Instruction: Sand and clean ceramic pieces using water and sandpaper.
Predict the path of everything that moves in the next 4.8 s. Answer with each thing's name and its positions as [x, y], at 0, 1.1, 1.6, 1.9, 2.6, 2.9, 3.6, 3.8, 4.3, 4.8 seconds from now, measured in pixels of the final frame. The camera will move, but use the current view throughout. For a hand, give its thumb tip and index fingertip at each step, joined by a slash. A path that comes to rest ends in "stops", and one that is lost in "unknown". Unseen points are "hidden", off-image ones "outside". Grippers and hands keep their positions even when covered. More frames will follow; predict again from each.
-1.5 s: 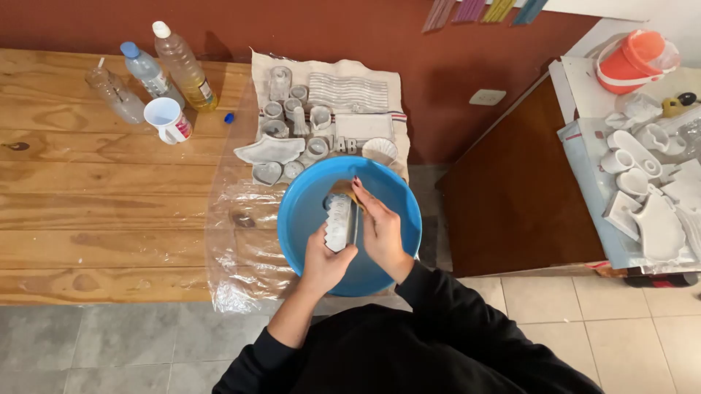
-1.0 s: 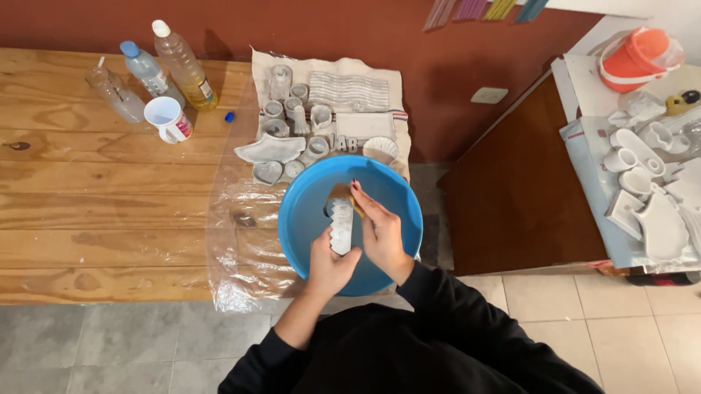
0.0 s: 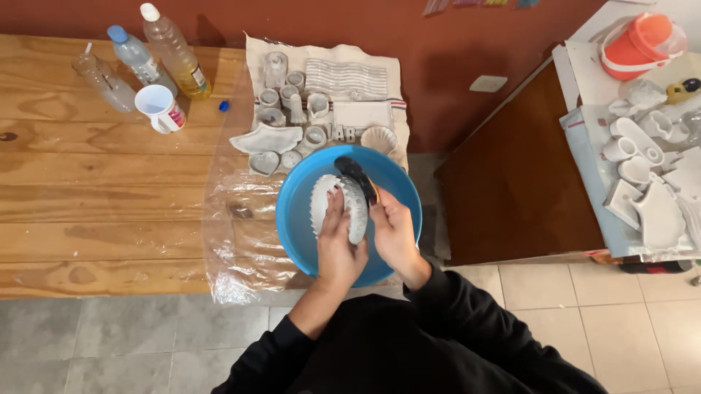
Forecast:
black and yellow sandpaper sheet: [357, 178] [360, 183] [364, 188] [365, 189] [364, 186] [367, 192] [365, 186] [368, 189] stops
right hand: [373, 203]/[361, 183] [376, 204]/[369, 178] [379, 212]/[374, 184] [379, 211]/[376, 186] [375, 211]/[370, 184] [378, 220]/[373, 192] [376, 209]/[371, 185] stops

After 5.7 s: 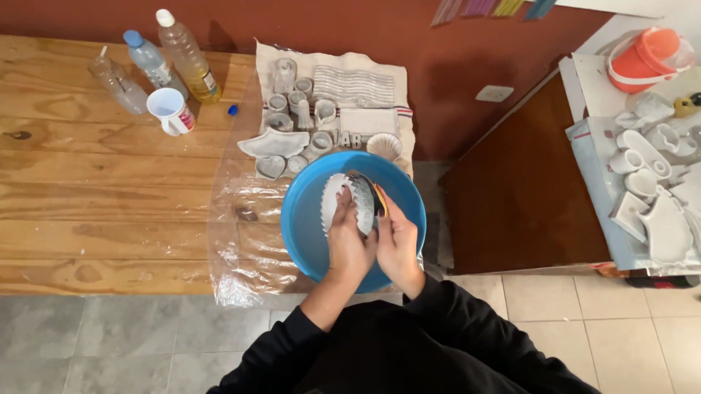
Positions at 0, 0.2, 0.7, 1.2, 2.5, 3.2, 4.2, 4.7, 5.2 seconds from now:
round white ceramic dish with scalloped rim: [347, 206] [346, 206] [350, 204] [353, 206] [356, 210] [355, 228] [353, 218] [355, 209] [347, 218]
black and yellow sandpaper sheet: [373, 194] [370, 196] [403, 181] [402, 188] [390, 193] [360, 199] [350, 204] [372, 190] [357, 199]
left hand: [369, 227]/[354, 198] [368, 228]/[352, 195] [369, 229]/[354, 201] [369, 233]/[362, 210] [377, 235]/[369, 210] [358, 238]/[353, 202] [358, 235]/[355, 208] [366, 237]/[364, 216] [364, 241]/[358, 217]
right hand: [381, 212]/[375, 188] [383, 226]/[378, 197] [419, 199]/[407, 198] [406, 200]/[402, 191] [390, 213]/[381, 197] [364, 210]/[357, 186] [367, 218]/[352, 197] [376, 208]/[373, 175] [377, 219]/[362, 187]

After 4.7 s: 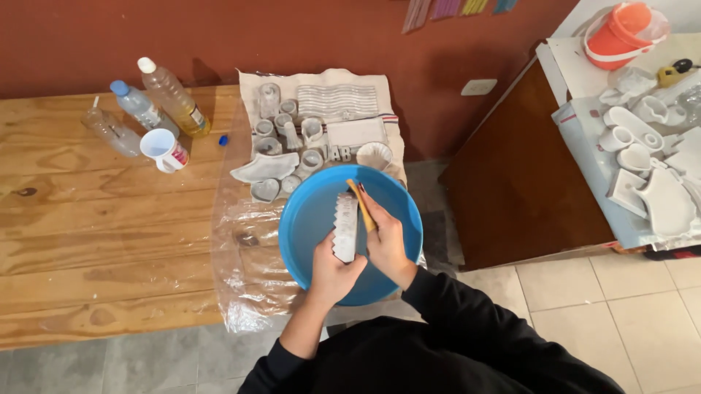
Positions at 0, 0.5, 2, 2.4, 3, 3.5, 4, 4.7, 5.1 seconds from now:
round white ceramic dish with scalloped rim: [346, 227] [340, 236] [341, 219] [338, 211] [332, 216] [333, 220] [334, 225] [343, 221] [350, 225]
black and yellow sandpaper sheet: [361, 205] [346, 217] [391, 210] [393, 213] [393, 218] [392, 219] [394, 215] [404, 211] [402, 214]
left hand: [360, 253]/[356, 233] [359, 257]/[351, 234] [349, 246]/[361, 216] [355, 241]/[360, 212] [337, 246]/[340, 239] [335, 248]/[331, 255] [338, 251]/[336, 231] [332, 215]/[331, 217] [323, 205]/[333, 207]
right hand: [367, 222]/[360, 190] [369, 234]/[349, 204] [398, 212]/[394, 205] [400, 213]/[395, 210] [397, 217]/[393, 214] [396, 219]/[392, 218] [398, 215]/[394, 211] [406, 210]/[397, 206] [400, 216]/[392, 218]

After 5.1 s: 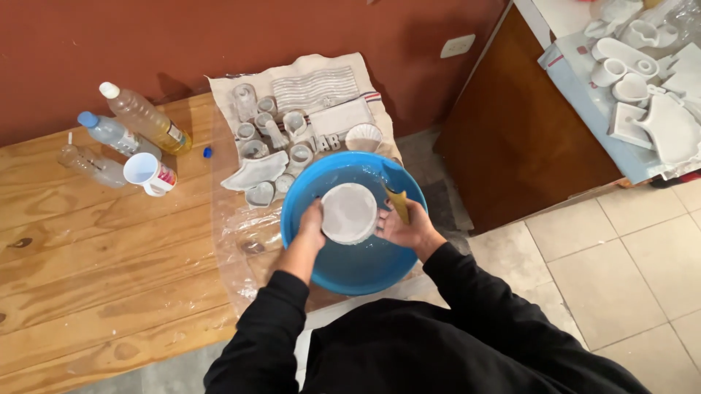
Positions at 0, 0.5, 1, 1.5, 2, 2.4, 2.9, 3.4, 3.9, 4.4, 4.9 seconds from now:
round white ceramic dish with scalloped rim: [348, 213] [358, 217] [370, 212] [360, 217] [354, 205] [356, 202] [349, 216] [341, 212] [334, 216] stops
black and yellow sandpaper sheet: [396, 195] [389, 194] [398, 195] [393, 191] [398, 188] [401, 185] [391, 189] [381, 183] [353, 200] [352, 197] [348, 197]
left hand: [319, 198]/[330, 198] [349, 192]/[341, 197] [373, 228]/[378, 199] [343, 211]/[342, 219] [331, 206]/[321, 197] [323, 206]/[320, 196] [338, 213]/[334, 205] [355, 232]/[343, 212] [357, 234]/[336, 208] [366, 234]/[330, 204] [364, 232]/[334, 207]
right hand: [395, 196]/[387, 200] [386, 205]/[388, 209] [391, 201]/[389, 201] [388, 201]/[391, 208] [399, 193]/[396, 200] [395, 179]/[377, 179] [392, 176]/[366, 176] [388, 181]/[372, 183] [358, 203]/[349, 194] [361, 211]/[350, 212] [359, 211]/[350, 209]

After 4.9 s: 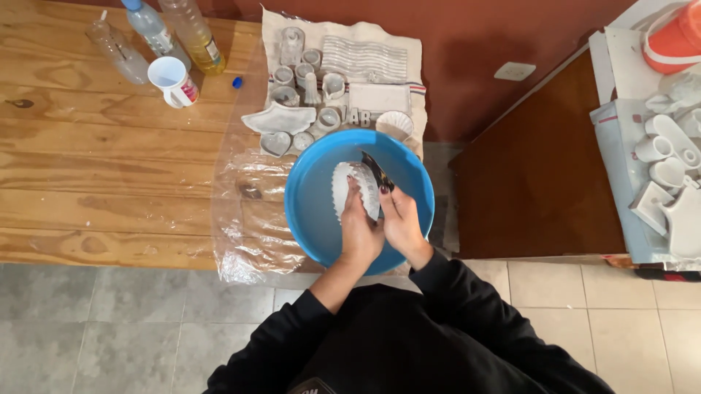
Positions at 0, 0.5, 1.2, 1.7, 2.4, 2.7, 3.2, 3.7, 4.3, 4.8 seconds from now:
round white ceramic dish with scalloped rim: [356, 193] [356, 191] [360, 178] [341, 185] [350, 198] [355, 202] [358, 205] stops
black and yellow sandpaper sheet: [377, 174] [378, 173] [394, 176] [402, 178] [360, 173] [347, 164] [348, 172] [347, 192] [344, 180] [343, 190]
left hand: [379, 213]/[358, 180] [382, 207]/[360, 174] [366, 214]/[358, 173] [347, 207]/[341, 180] [357, 221]/[355, 186] [360, 223]/[358, 191] [357, 220]/[363, 194] stops
right hand: [384, 191]/[373, 186] [383, 191]/[375, 189] [398, 183]/[382, 179] [404, 179]/[399, 176] [368, 191]/[359, 170] [360, 189]/[343, 165] [366, 193]/[346, 179] [364, 196]/[344, 181] [368, 196]/[345, 180] [362, 201]/[342, 183]

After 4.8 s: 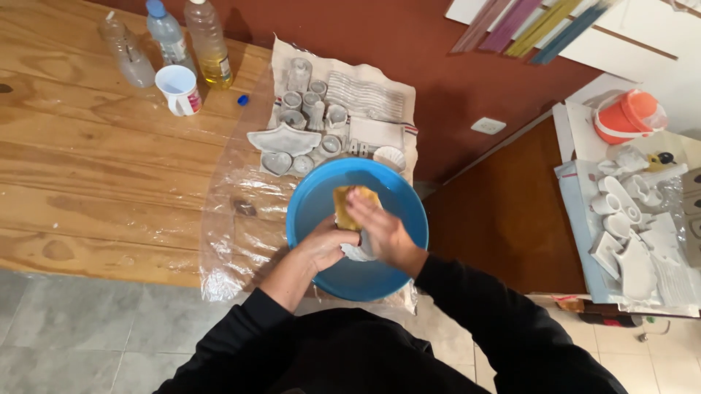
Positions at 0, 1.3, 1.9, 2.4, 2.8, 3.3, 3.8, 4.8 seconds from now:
round white ceramic dish with scalloped rim: [358, 228] [362, 230] [358, 228] [357, 227] [357, 212] [352, 208] [355, 211] [348, 206]
black and yellow sandpaper sheet: [353, 207] [365, 196] [356, 208] [356, 206] [373, 192] [372, 203] [369, 203] [366, 215]
left hand: [356, 239]/[364, 214] [362, 245]/[369, 217] [359, 244]/[367, 215] [359, 243]/[366, 214] [367, 245]/[366, 216] [372, 233]/[357, 197] [379, 228]/[363, 206] [373, 228]/[359, 203]
right hand: [370, 219]/[354, 199] [374, 224]/[361, 201] [375, 219]/[360, 203] [374, 218]/[360, 200] [383, 208]/[375, 185] [376, 214]/[370, 201] [374, 217]/[371, 193] [374, 230]/[367, 209]

